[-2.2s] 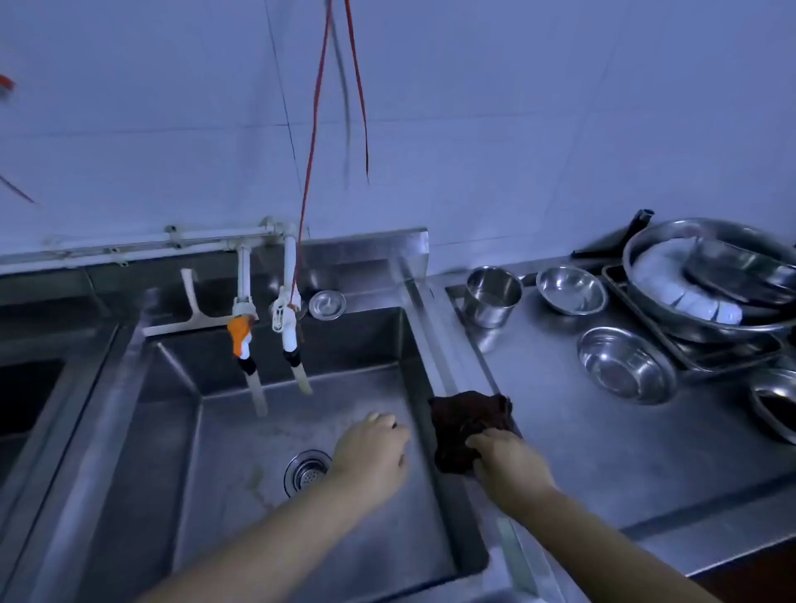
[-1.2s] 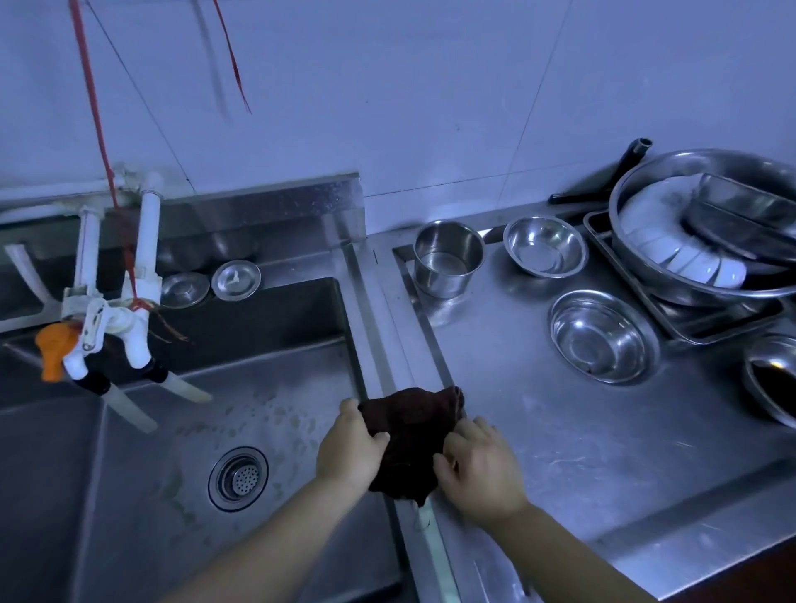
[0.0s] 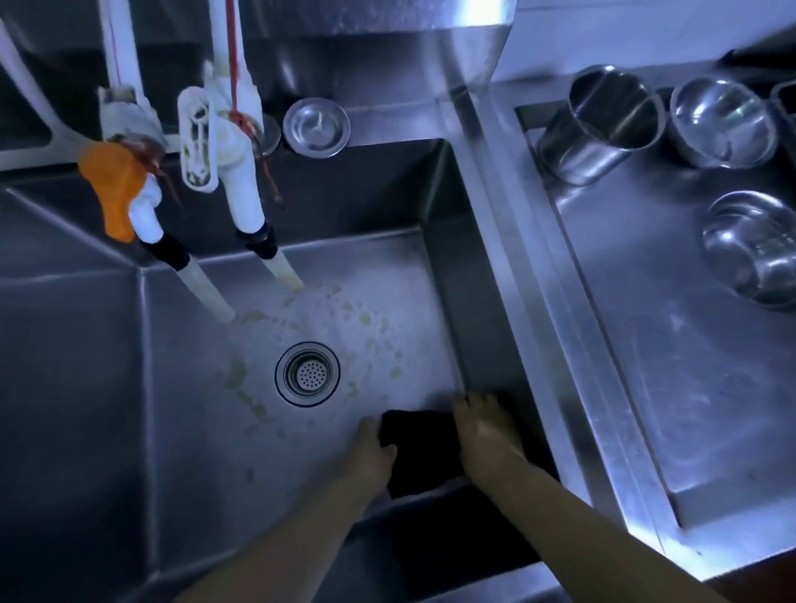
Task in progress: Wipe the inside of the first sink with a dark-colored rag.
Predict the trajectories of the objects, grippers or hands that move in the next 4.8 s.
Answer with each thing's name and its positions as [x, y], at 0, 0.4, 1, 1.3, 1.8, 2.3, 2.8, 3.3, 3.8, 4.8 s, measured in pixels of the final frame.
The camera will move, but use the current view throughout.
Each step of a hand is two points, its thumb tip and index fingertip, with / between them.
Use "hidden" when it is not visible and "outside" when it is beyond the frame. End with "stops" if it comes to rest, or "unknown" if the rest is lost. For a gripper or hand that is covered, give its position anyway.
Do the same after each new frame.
dark brown rag: [423, 449] [417, 445] [421, 380] [415, 322] [394, 259] [391, 319] [396, 386] [361, 299] [331, 289] [368, 396]
left hand: [386, 449]/[383, 426] [332, 429]/[341, 387] [342, 387]/[343, 342] [346, 388]/[347, 339] [347, 409]/[345, 341] [338, 401]/[341, 341] [317, 418]/[285, 361] [293, 424]/[266, 364] [294, 426]/[264, 363] [394, 409]/[374, 367]
right hand: [465, 422]/[450, 392] [409, 469]/[432, 418] [410, 380]/[431, 353] [391, 327]/[418, 298] [366, 270]/[381, 237] [364, 344]/[367, 305] [367, 420]/[384, 370] [329, 321]/[347, 280] [308, 319]/[303, 279] [395, 372]/[389, 341]

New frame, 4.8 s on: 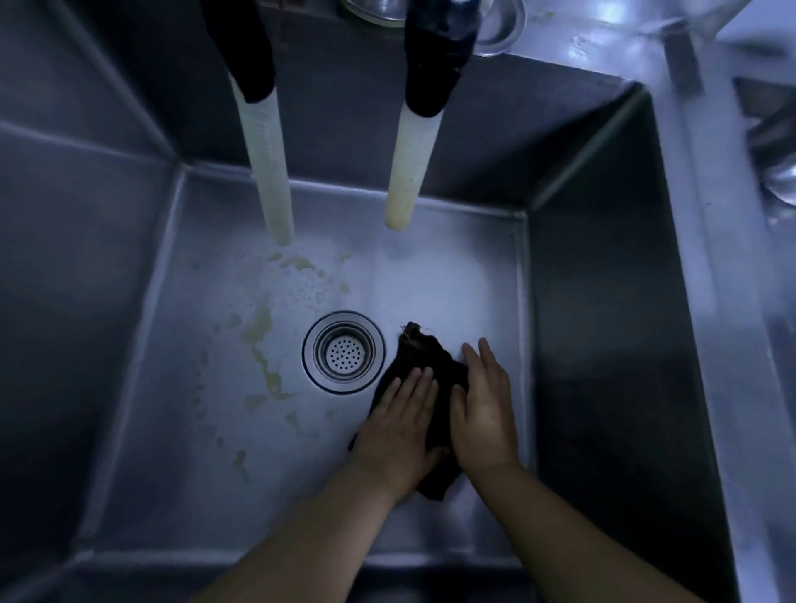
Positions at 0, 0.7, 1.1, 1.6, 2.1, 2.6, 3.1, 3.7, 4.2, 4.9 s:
dark brown rag: [418, 404] [345, 262] [214, 287] [259, 379] [297, 403] [370, 402] [362, 383] [367, 377] [373, 379] [345, 429]
left hand: [446, 431]/[435, 369] [367, 281]/[354, 232] [238, 305]/[217, 255] [291, 424]/[280, 361] [323, 461]/[326, 388] [373, 424]/[379, 358] [286, 384]/[306, 349] [297, 370]/[320, 340] [297, 372]/[320, 341] outside
right hand: [463, 384]/[465, 342] [420, 352]/[424, 313] [382, 361]/[383, 317] [425, 403]/[427, 355] [429, 385]/[433, 342] [407, 386]/[401, 351] [286, 390]/[322, 341] [311, 397]/[323, 352] [313, 405]/[337, 372] [281, 496]/[310, 410]

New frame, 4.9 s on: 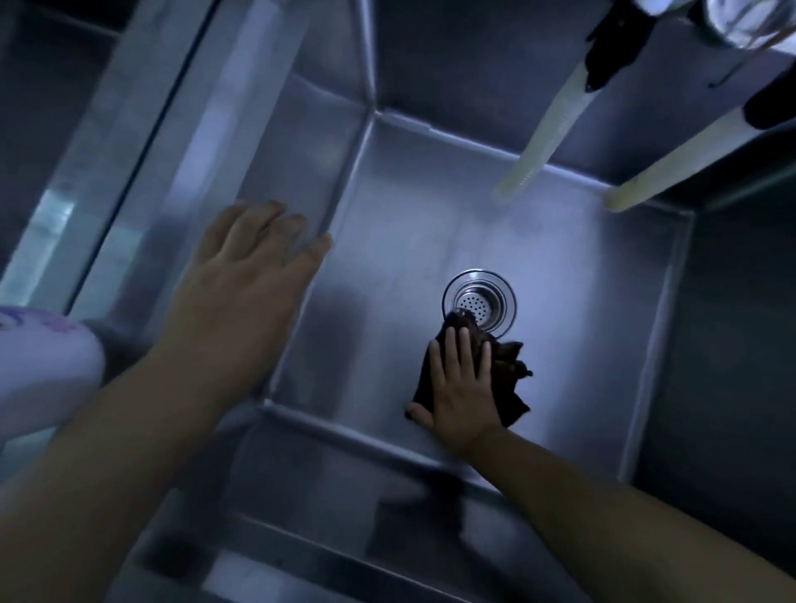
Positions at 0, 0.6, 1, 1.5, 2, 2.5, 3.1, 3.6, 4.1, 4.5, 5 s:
dark brown rag: [470, 373] [343, 322] [349, 387] [534, 434] [409, 377] [362, 266] [399, 156] [526, 198] [563, 256] [410, 212] [391, 311]
left hand: [295, 275]/[307, 235] [252, 270]/[252, 279] [244, 277]/[244, 279] [243, 283]/[237, 282] [249, 275]/[247, 274] [275, 175]/[283, 140] [278, 160]/[280, 156] [280, 166]/[277, 155] [281, 167]/[279, 169] [291, 169]/[282, 157] [310, 188]/[299, 150]
right hand: [410, 409]/[441, 350] [282, 357]/[305, 298] [330, 429]/[306, 402] [510, 487]/[483, 442] [384, 434]/[363, 385] [307, 295]/[321, 245] [350, 157]/[370, 117] [482, 199]/[510, 158] [508, 239]/[558, 222] [351, 223]/[387, 182] [350, 351]/[351, 293]

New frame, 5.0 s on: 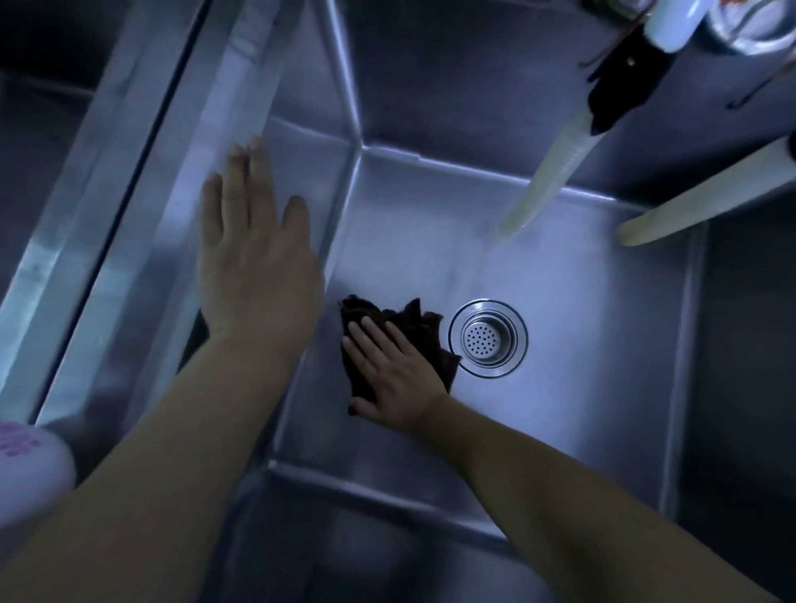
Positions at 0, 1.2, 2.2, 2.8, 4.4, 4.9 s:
dark brown rag: [396, 352] [450, 393] [548, 226] [655, 312] [592, 275] [592, 272]
left hand: [295, 246]/[281, 206] [371, 326]/[369, 280] [452, 375]/[457, 315] [448, 375]/[449, 323] [454, 397]/[450, 321] unknown
right hand: [356, 399]/[352, 337] [402, 437]/[407, 373] [494, 235]/[517, 190] [605, 299]/[659, 269] [607, 255]/[603, 240] unknown

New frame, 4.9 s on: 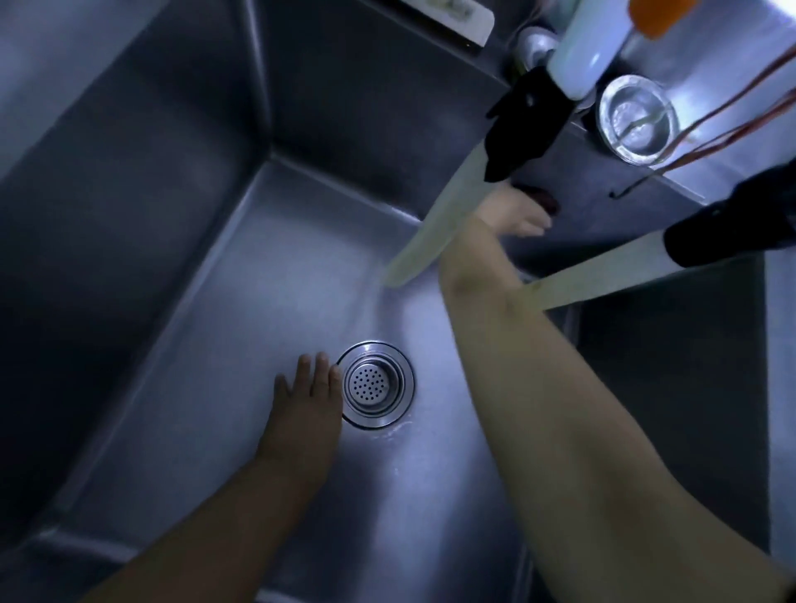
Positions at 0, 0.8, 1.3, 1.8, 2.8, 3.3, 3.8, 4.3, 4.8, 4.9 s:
dark brown rag: [484, 331] [485, 326] [476, 293] [462, 445] [543, 334] [498, 557] [445, 478] [369, 513] [328, 341] [335, 310]

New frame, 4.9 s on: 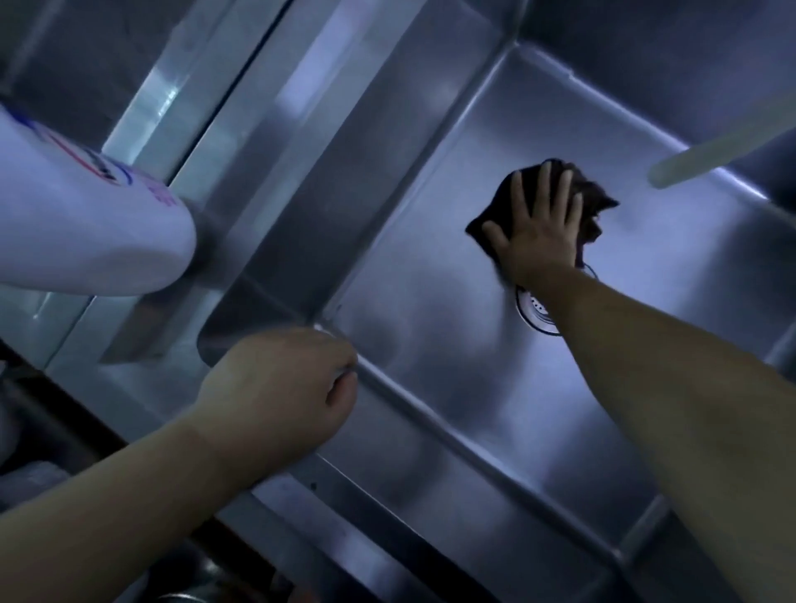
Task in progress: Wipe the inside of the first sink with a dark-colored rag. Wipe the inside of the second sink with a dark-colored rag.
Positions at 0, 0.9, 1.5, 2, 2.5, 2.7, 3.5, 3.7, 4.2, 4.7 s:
dark brown rag: [541, 218] [416, 344] [587, 454] [488, 322] [613, 437] [610, 481] [480, 441] [480, 484] outside outside
left hand: [350, 372]/[334, 381] [348, 374]/[327, 390] [361, 381]/[350, 376] [376, 390]/[359, 372] [377, 377]/[352, 378] [372, 375]/[346, 384] [364, 395]/[356, 382] [459, 457]/[469, 400] outside outside
right hand: [487, 224]/[519, 179] [388, 380]/[372, 347] [536, 484]/[532, 425] [443, 352]/[451, 296] [551, 438]/[589, 397] [546, 470]/[612, 440] [471, 451]/[482, 410] [457, 498]/[478, 446] outside/[135, 571] outside

